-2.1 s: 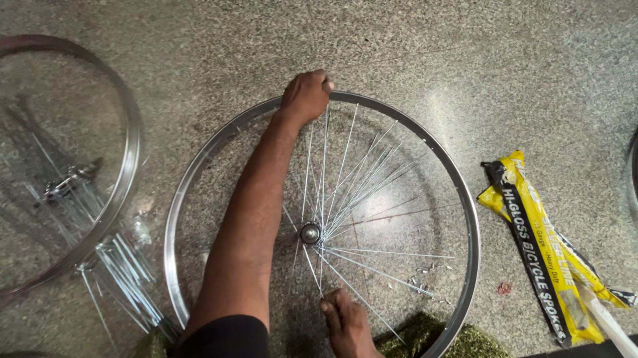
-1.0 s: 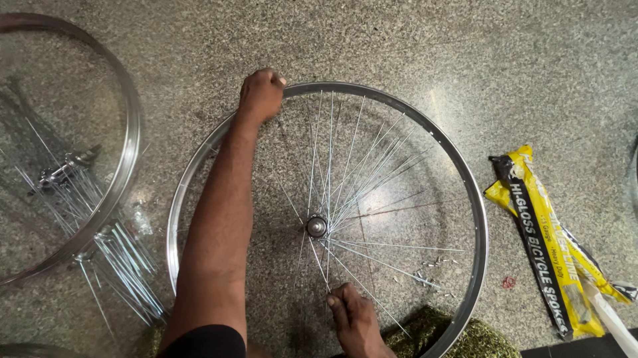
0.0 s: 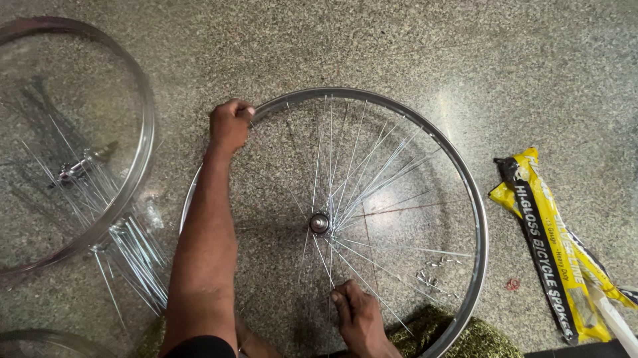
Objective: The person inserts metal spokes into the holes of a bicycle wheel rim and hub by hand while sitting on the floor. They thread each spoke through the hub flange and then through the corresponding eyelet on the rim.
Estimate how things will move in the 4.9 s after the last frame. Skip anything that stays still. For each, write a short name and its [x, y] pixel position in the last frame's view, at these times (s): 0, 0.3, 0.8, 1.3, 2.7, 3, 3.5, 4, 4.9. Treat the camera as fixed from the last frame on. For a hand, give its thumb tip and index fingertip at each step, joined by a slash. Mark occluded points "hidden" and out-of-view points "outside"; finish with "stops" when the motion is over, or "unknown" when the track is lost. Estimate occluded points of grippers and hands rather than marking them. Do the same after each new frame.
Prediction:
partly laced silver bicycle wheel: [327, 229] [329, 230] [331, 231] [339, 226] [345, 226] [348, 222] [345, 224] [360, 230] [356, 229]
left hand: [252, 111]/[250, 109] [248, 124]/[247, 115] [238, 127]/[237, 115] [225, 149]/[223, 143] [187, 201]/[205, 215] [191, 204]/[207, 213] [191, 207]/[207, 216] [220, 236]/[205, 220] [221, 271]/[218, 259]
right hand: [336, 292]/[335, 301] [337, 298]/[338, 302] [339, 296]/[341, 305] [341, 289]/[341, 297] [345, 285]/[351, 290] [349, 280]/[352, 286] [348, 278]/[353, 283] [361, 287]/[366, 287] [364, 281]/[368, 284]

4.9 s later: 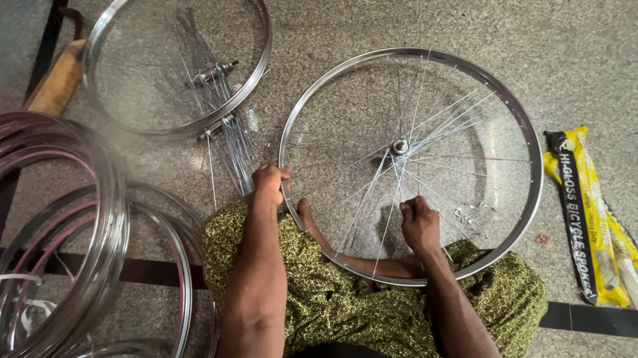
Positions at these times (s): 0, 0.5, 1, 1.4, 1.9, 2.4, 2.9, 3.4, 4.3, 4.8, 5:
left hand: [284, 175]/[283, 167] [287, 127]/[284, 120] [282, 133]/[279, 129] [279, 140]/[279, 131] [295, 117]/[294, 107] [293, 119]/[295, 110] [291, 104]/[297, 105] [290, 102]/[297, 103] [317, 92]/[320, 84] stops
right hand: [404, 203]/[406, 209] [399, 203]/[402, 209] [398, 204]/[400, 212] [399, 208]/[399, 215] [397, 208]/[399, 215] [397, 208]/[399, 218] [397, 210]/[399, 218] [400, 210]/[402, 219] [401, 217]/[402, 223] stops

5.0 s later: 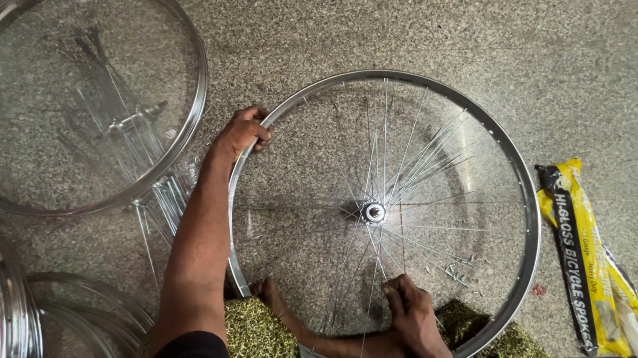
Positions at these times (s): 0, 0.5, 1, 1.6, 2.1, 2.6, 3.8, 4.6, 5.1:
partly laced silver bicycle wheel: [381, 215] [384, 216] [378, 219] [380, 209] [382, 202] [380, 209] [379, 208] [357, 193] [360, 192]
left hand: [269, 134]/[273, 122] [282, 125]/[289, 108] [305, 96]/[308, 89] [339, 98]/[337, 77] [359, 321]/[375, 312] [364, 333]/[359, 334] [416, 323]/[409, 319] [403, 303]/[396, 299] [401, 301]/[393, 297]
right hand: [388, 287]/[388, 293] [387, 289]/[389, 296] [385, 293]/[387, 301] [386, 275]/[390, 274] [386, 259]/[389, 270] [388, 263]/[392, 274] outside [405, 332]/[411, 336] [402, 332]/[406, 333]

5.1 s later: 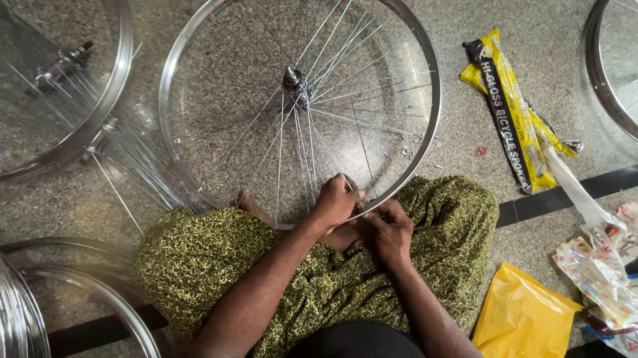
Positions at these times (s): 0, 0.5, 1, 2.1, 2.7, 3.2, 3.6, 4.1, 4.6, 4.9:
left hand: [362, 191]/[355, 191] [357, 204]/[346, 211] [363, 208]/[352, 210] [351, 196]/[351, 202] [349, 200]/[340, 206] [337, 204]/[332, 204] [311, 186]/[305, 174] [312, 110]/[295, 111] [312, 118]/[304, 121] [329, 101]/[330, 105]
right hand: [365, 213]/[368, 213] [358, 215]/[361, 212] [361, 215]/[366, 214] [360, 217]/[363, 217] [412, 202]/[402, 194] [447, 130]/[442, 128] [433, 138]/[429, 136] [422, 143]/[418, 147] stops

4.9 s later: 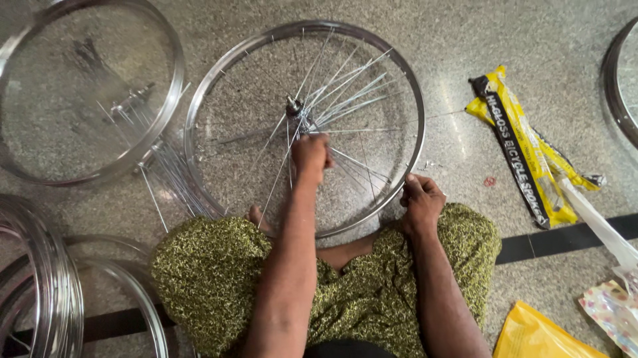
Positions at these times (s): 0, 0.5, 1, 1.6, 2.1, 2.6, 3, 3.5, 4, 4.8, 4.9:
partly laced silver bicycle wheel: [303, 123] [298, 122] [299, 126] [296, 126] [293, 126] [292, 129] [288, 125] [294, 123] stops
left hand: [327, 136]/[328, 139] [315, 140]/[323, 139] [342, 200]/[345, 210] [354, 213]/[352, 212] [353, 215]/[351, 215] [355, 216]/[352, 217] [350, 220]/[353, 217] [349, 224]/[351, 226] [352, 222]/[345, 228] [344, 219]/[338, 224] [342, 223]/[345, 225]
right hand: [409, 175]/[407, 181] [405, 174]/[403, 180] [414, 175]/[412, 174] [366, 235]/[364, 231] [356, 235]/[357, 232] [347, 230]/[349, 227] [343, 230]/[347, 231] [350, 231]/[353, 229] [353, 233]/[351, 232] [387, 214]/[386, 210] [389, 215]/[387, 209]

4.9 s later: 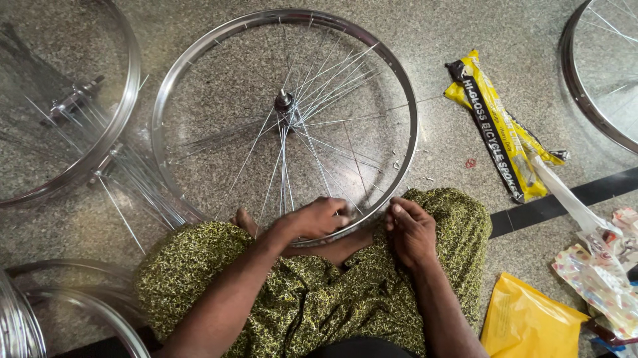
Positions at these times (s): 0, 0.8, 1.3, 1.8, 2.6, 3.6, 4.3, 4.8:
left hand: [347, 220]/[348, 221] [359, 198]/[355, 197] [359, 206]/[352, 205] [357, 206]/[350, 203] [355, 220]/[352, 215] [360, 217]/[351, 224] [358, 222]/[355, 219] [358, 224]/[352, 225]
right hand: [396, 207]/[394, 202] [376, 219]/[379, 217] [366, 228]/[369, 228] [363, 228]/[369, 228] [364, 225]/[368, 225] [361, 230]/[364, 229] [317, 91]/[304, 84] [334, 109]/[346, 107]

